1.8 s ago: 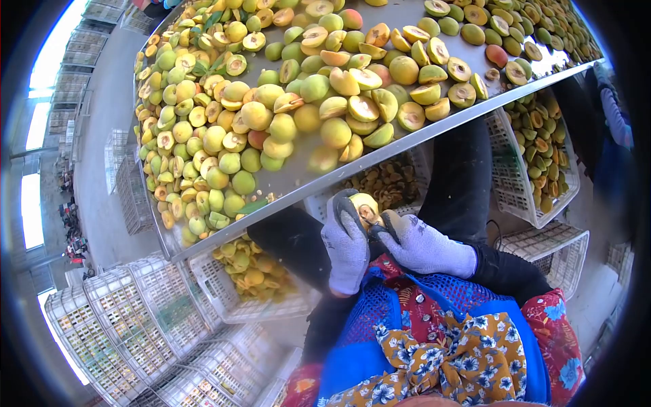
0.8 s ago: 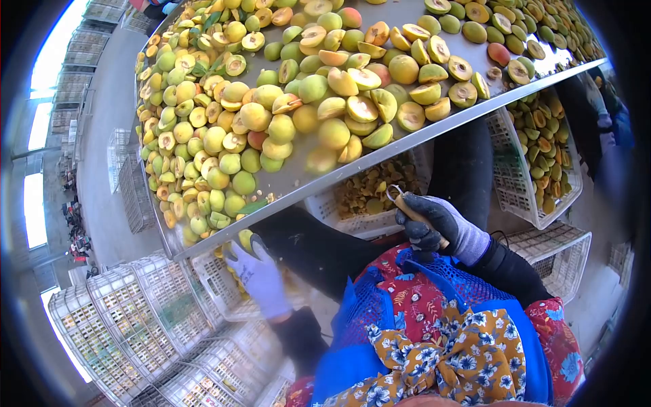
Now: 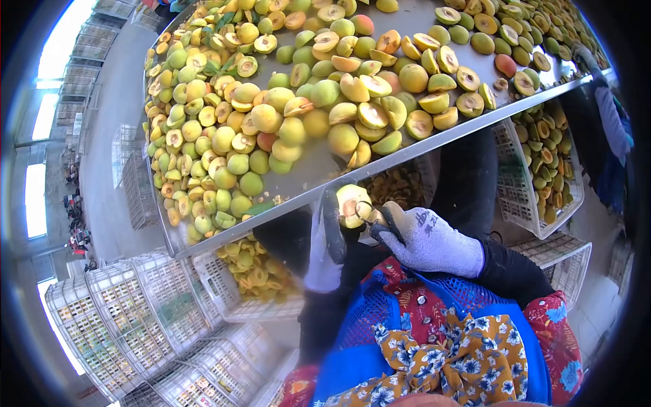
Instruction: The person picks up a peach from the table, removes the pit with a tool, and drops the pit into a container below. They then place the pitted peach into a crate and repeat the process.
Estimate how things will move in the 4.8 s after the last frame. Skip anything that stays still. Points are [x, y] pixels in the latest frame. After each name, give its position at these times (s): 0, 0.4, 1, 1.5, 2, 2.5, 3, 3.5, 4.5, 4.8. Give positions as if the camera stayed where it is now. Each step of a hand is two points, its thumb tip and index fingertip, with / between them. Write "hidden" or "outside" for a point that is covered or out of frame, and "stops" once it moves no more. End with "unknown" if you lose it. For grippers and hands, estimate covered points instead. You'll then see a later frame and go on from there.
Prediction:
wooden-handled pitting tool: [377, 217] [381, 227] [407, 248] [415, 257] [404, 257] [409, 228] [416, 226] [391, 225] [391, 234] [393, 240]
yellow-green peach half: [353, 205] [366, 220] [384, 224] [396, 234] [383, 227] hidden hidden hidden hidden hidden
yellow peach half: [292, 131] [292, 131] [292, 131] [292, 131] [292, 131] [292, 131] [299, 175] [366, 214] [376, 230] [378, 230]
left hand: [342, 195]/[346, 184] [350, 201]/[366, 200] [377, 208]/[389, 206] [391, 231]/[397, 218] [378, 220]/[384, 211] [257, 213]/[232, 206] [283, 173]/[292, 159] [329, 203]/[362, 193] [355, 220]/[364, 212] [358, 219]/[370, 210]
right hand: [379, 236]/[391, 221] [382, 246]/[395, 227] [400, 229]/[402, 256] [408, 242]/[396, 262] [400, 239]/[397, 264] [406, 211]/[389, 220] [412, 209]/[404, 226] [393, 245]/[399, 233] [390, 251]/[400, 239] [388, 264]/[397, 249]

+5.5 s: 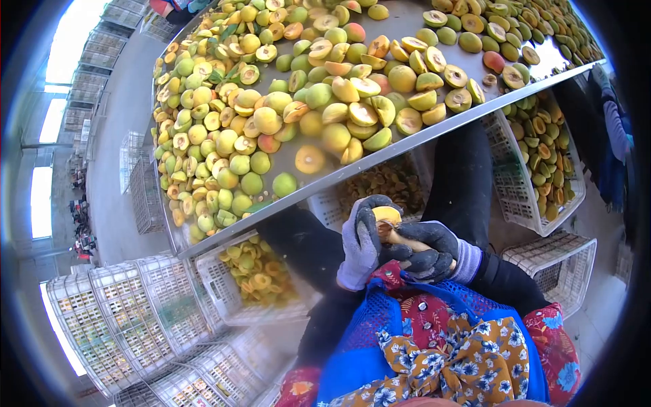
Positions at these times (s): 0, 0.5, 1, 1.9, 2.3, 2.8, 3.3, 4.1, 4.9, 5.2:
wooden-handled pitting tool: [407, 242] [405, 222] [390, 215] [371, 228] [374, 230] [386, 244] [404, 248] [401, 214] [401, 229] [402, 235]
green peach half: [285, 184] [285, 184] [278, 168] [357, 212] [358, 215] [373, 221] [385, 225] hidden hidden hidden
yellow peach half: [309, 159] [309, 159] [309, 159] [309, 159] [309, 159] [309, 159] [309, 159] [309, 159] [363, 206] [364, 210]
left hand: [366, 210]/[385, 200] [266, 247]/[249, 248] [284, 168]/[277, 161] [337, 208]/[348, 197] [338, 211]/[352, 201] [357, 217]/[365, 208] [369, 221]/[388, 212] [275, 177]/[255, 169] [381, 211]/[368, 189] [374, 211]/[368, 196]
right hand: [399, 224]/[402, 248] [404, 206]/[403, 229] [386, 209]/[390, 231] [377, 251]/[366, 235] [375, 251]/[375, 240] [377, 233]/[379, 254] [396, 229]/[398, 250] [399, 197]/[387, 215] [397, 211]/[386, 238] [401, 219]/[392, 242]

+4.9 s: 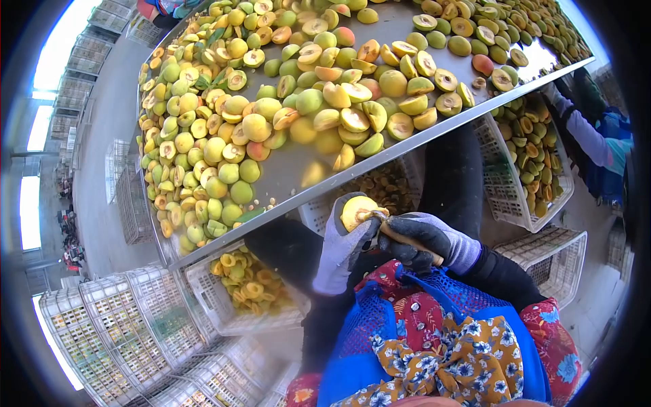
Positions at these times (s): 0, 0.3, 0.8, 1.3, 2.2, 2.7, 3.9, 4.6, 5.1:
wooden-handled pitting tool: [399, 235] [400, 241] [410, 245] [386, 230] [407, 248] [393, 237] [360, 217] [400, 220] [410, 217]
yellow peach half: [359, 214] [361, 218] [364, 225] [368, 225] [385, 228] [296, 252] hidden hidden hidden
yellow peach half: [313, 175] [313, 175] [313, 175] [313, 175] [313, 175] [313, 175] [351, 210] [335, 226] hidden
left hand: [377, 217]/[363, 196] [371, 218]/[363, 203] [369, 227]/[369, 209] [340, 218]/[365, 206] [370, 223]/[387, 212] [279, 253]/[285, 246] [324, 196]/[346, 192] [317, 215]/[326, 209] [348, 155]/[328, 161]
right hand: [394, 218]/[384, 245] [399, 226]/[390, 248] [406, 228]/[401, 254] [391, 247]/[398, 235] [401, 230]/[405, 255] [394, 225]/[382, 244] [362, 231]/[370, 216] [396, 201]/[394, 226] [402, 194]/[397, 218]

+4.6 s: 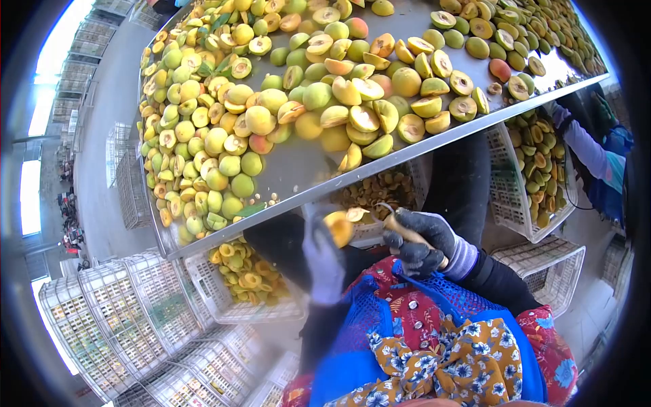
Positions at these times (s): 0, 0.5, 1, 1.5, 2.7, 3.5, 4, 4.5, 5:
wooden-handled pitting tool: [406, 232] [415, 227] [420, 206] [400, 205] [408, 251] [403, 228] [376, 219] [383, 240] [415, 236]
yellow peach half: [351, 158] [356, 152] [369, 181] [373, 210] [388, 225] hidden hidden hidden hidden
large yellow peach half: [260, 120] [260, 120] [260, 120] [260, 120] [260, 120] [255, 115] [347, 204] [369, 218] [331, 228]
left hand: [320, 219]/[330, 211] [355, 155]/[333, 159] [365, 203]/[353, 178] [358, 207]/[369, 198] [367, 206]/[396, 213] [265, 114]/[240, 110] [309, 192]/[336, 181] [347, 211]/[354, 199] [309, 221]/[316, 211]
right hand: [403, 212]/[399, 239] [409, 203]/[402, 227] [411, 184]/[407, 207] [395, 217]/[406, 208] [402, 229]/[401, 257] [395, 210]/[386, 226] [381, 237]/[389, 222] [383, 249]/[381, 243] [415, 214]/[411, 244]

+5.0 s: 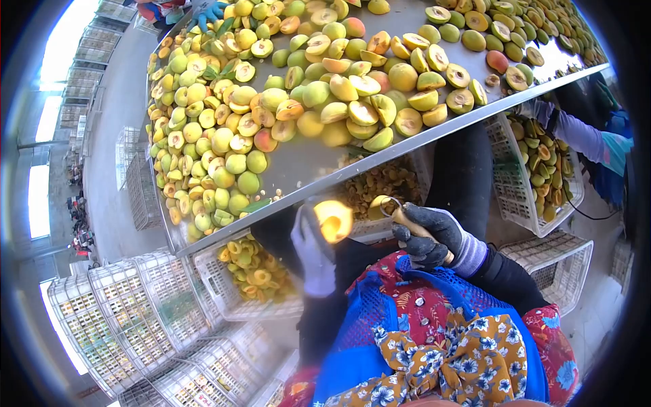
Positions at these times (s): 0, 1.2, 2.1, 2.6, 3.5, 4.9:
wooden-handled pitting tool: [411, 225] [370, 211] [405, 238] [418, 229] [410, 211] [405, 192]
orange-yellow peach half: [289, 110] [356, 204] [382, 215] [353, 203] hidden hidden
orange-fleshed peach half: [284, 130] [284, 130] [284, 130] [284, 130] [292, 155] [323, 157]
yellow peach half: [310, 124] [310, 124] [310, 124] [310, 124] [310, 124] [347, 211]
left hand: [309, 213]/[316, 204] [327, 185]/[355, 184] [371, 201]/[391, 203] [338, 195]/[358, 193] [295, 154]/[273, 141] [336, 199]/[349, 194]
right hand: [411, 204]/[407, 233] [369, 227]/[383, 216] [397, 217]/[403, 245] [424, 210]/[410, 240] [405, 193]/[389, 201] [402, 189]/[405, 206]

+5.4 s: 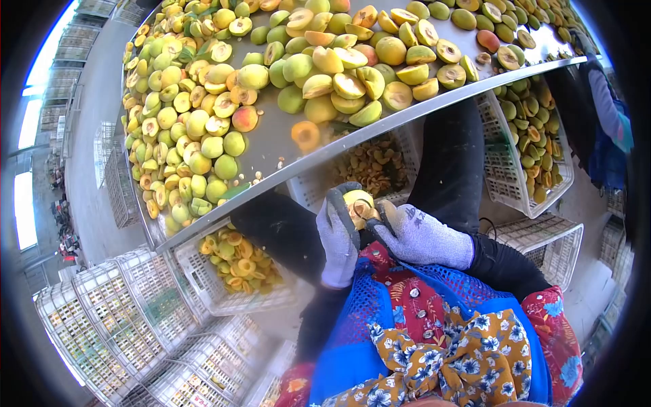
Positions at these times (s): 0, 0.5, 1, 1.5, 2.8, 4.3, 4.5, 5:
wooden-handled pitting tool: [375, 214] [389, 258] [400, 243] [391, 229] [408, 194] [393, 223] [403, 238] [393, 221]
yellow peach half: [358, 207] [379, 258] [391, 229] [378, 199] hidden hidden hidden hidden
orange-yellow peach half: hidden hidden hidden hidden [382, 185] [379, 214] stops
left hand: [330, 192]/[354, 189] [365, 228]/[369, 221] [372, 215]/[380, 210] [349, 197]/[364, 197] [363, 168]/[384, 175] [361, 213]/[367, 205] [377, 227]/[373, 222] [362, 206]/[373, 195]
right hand: [375, 227]/[384, 219] [390, 279]/[382, 271] [396, 228]/[395, 244] [386, 213]/[386, 233] [411, 206]/[412, 198] [389, 239]/[392, 229] [403, 225]/[398, 251] [392, 235]/[399, 228]

